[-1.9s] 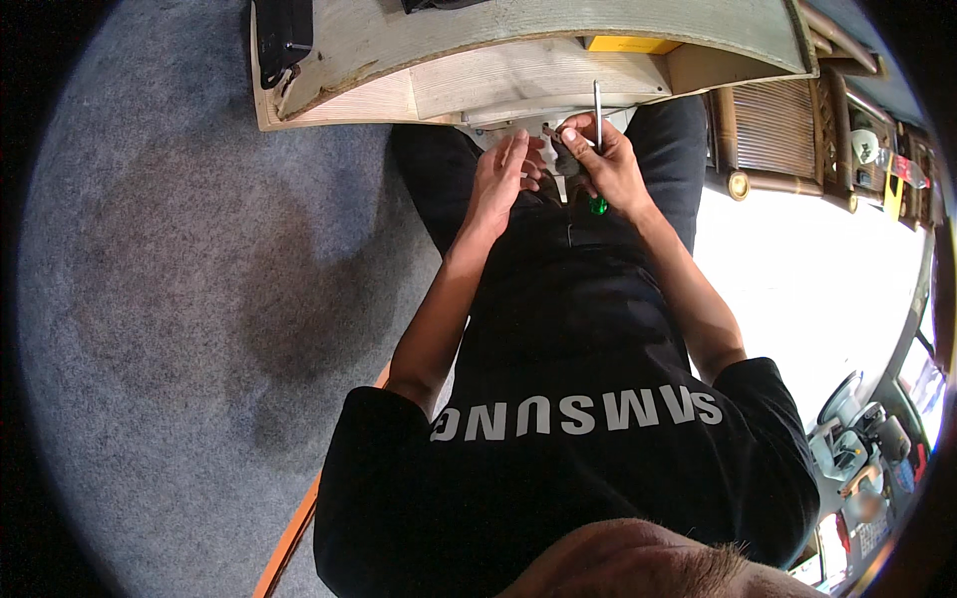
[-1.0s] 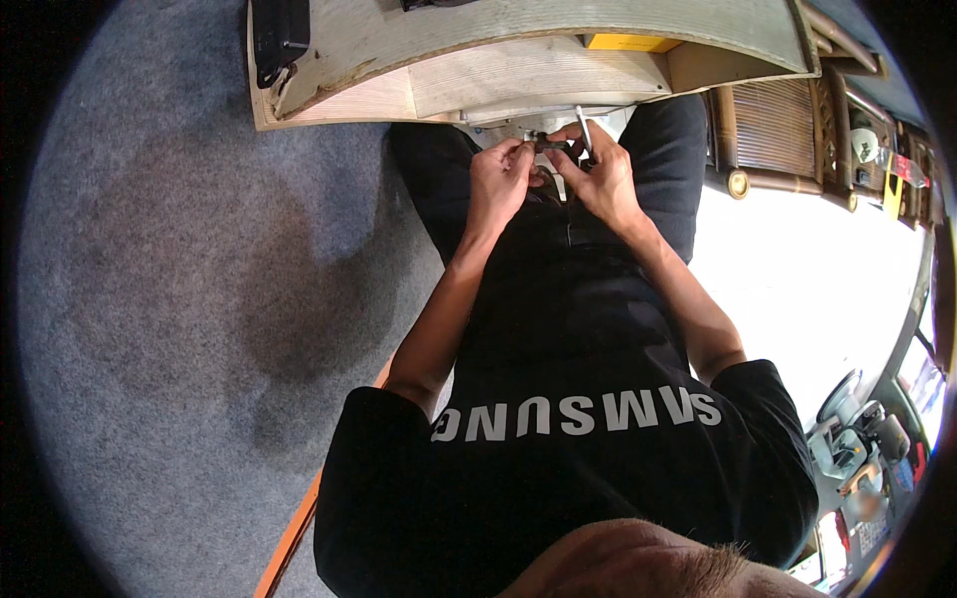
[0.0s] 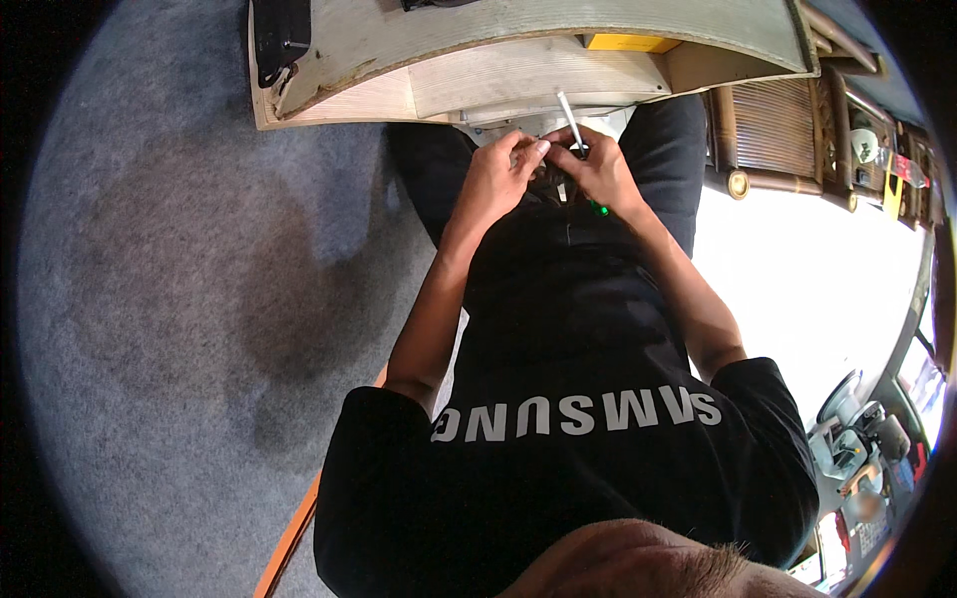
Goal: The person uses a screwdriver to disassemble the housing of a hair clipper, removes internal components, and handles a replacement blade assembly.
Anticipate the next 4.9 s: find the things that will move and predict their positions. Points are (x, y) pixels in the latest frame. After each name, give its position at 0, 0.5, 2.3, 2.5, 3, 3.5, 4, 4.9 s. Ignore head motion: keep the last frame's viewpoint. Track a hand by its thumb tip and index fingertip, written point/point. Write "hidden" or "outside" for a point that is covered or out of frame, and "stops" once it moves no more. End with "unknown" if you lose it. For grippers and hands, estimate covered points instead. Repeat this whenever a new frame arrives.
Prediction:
small black clipper part: (555, 157) (547, 150) (569, 144) (554, 137) (556, 152) (557, 154) (551, 145) (575, 160)
left hand: (543, 149)/(535, 150) (530, 134)/(536, 130) (522, 143)/(517, 134) (527, 145)/(525, 137) (521, 137)/(519, 119) (539, 137)/(522, 105) (528, 137)/(536, 139) (528, 143)/(533, 147)
right hand: (553, 151)/(550, 146) (545, 150)/(558, 139) (556, 144)/(568, 137) (555, 140)/(561, 125) (555, 151)/(552, 134) (544, 154)/(547, 143) (551, 147)/(555, 131) (571, 161)/(581, 149)

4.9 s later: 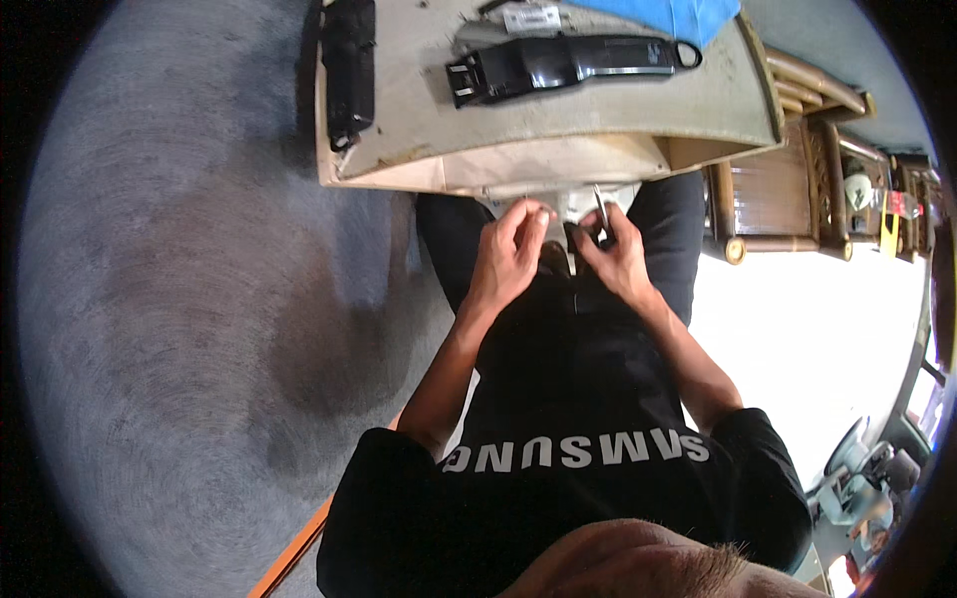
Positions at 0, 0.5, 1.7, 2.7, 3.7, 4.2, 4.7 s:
green-handled screwdriver: (606, 227) hidden outside hidden hidden hidden hidden
glossy black hair clipper: (571, 64) (571, 64) (571, 64) (571, 64) (536, 52) (521, 2) (519, 2)
small black clipper part: (583, 235) outside hidden hidden hidden hidden hidden
left hand: (543, 220)/(547, 223) (415, 23)/(422, 11) (449, 8)/outside (510, 118)/(449, 45) (509, 89)/(458, 39) (471, 18)/outside (462, 12)/outside
right hand: (579, 236)/(589, 224) outside outside outside outside outside outside

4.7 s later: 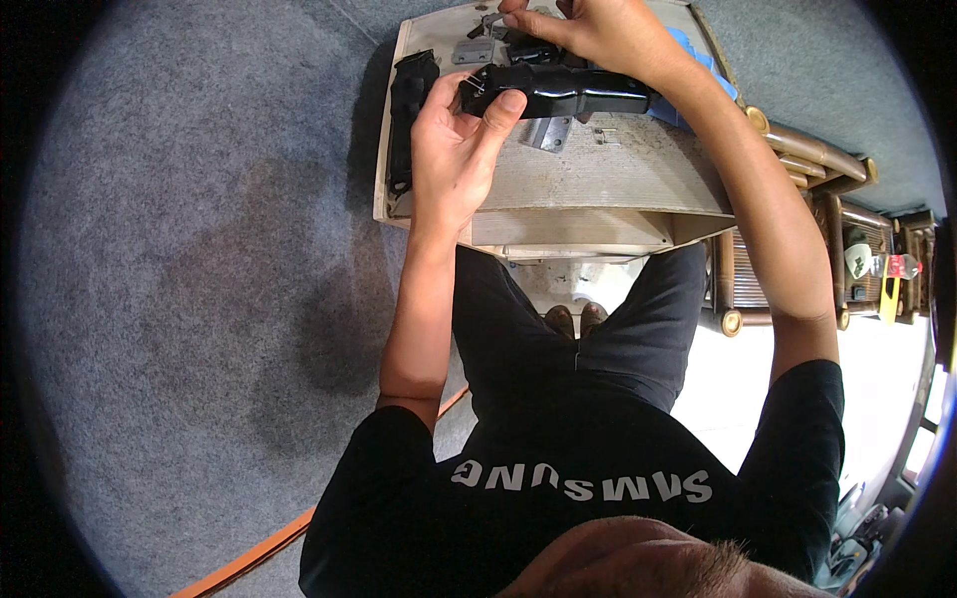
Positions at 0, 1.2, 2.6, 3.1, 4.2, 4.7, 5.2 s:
glossy black hair clipper: (562, 93) (563, 84) (553, 81) (531, 75) (528, 56) stops
left hand: (519, 95)/(502, 75) (474, 60)/(499, 67) (458, 64)/(486, 62) (455, 66)/(482, 61) (484, 79)/(484, 68) stops
right hand: (521, 16)/(518, 5) outside outside/(614, 0) (549, 101)/(547, 58) (530, 80)/(536, 40) (529, 77)/(535, 41) (536, 74)/(541, 35)

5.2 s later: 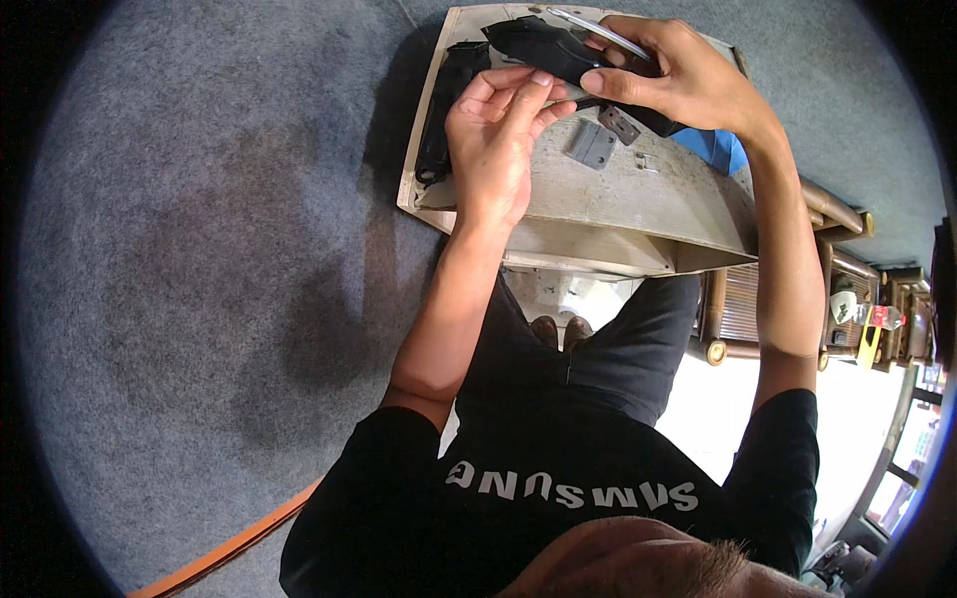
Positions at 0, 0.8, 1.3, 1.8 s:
green-handled screwdriver: (646, 55) (645, 35) (642, 39) (629, 48)
glossy black hair clipper: (583, 66) (598, 35) (592, 42) (579, 53)
left hand: (541, 81)/(538, 75) (575, 112)/(561, 104) (566, 116)/(562, 105) (512, 61)/(538, 53)
right hand: (591, 88)/(596, 50) (598, 55)/(624, 39) (598, 62)/(615, 36) (574, 82)/(594, 48)

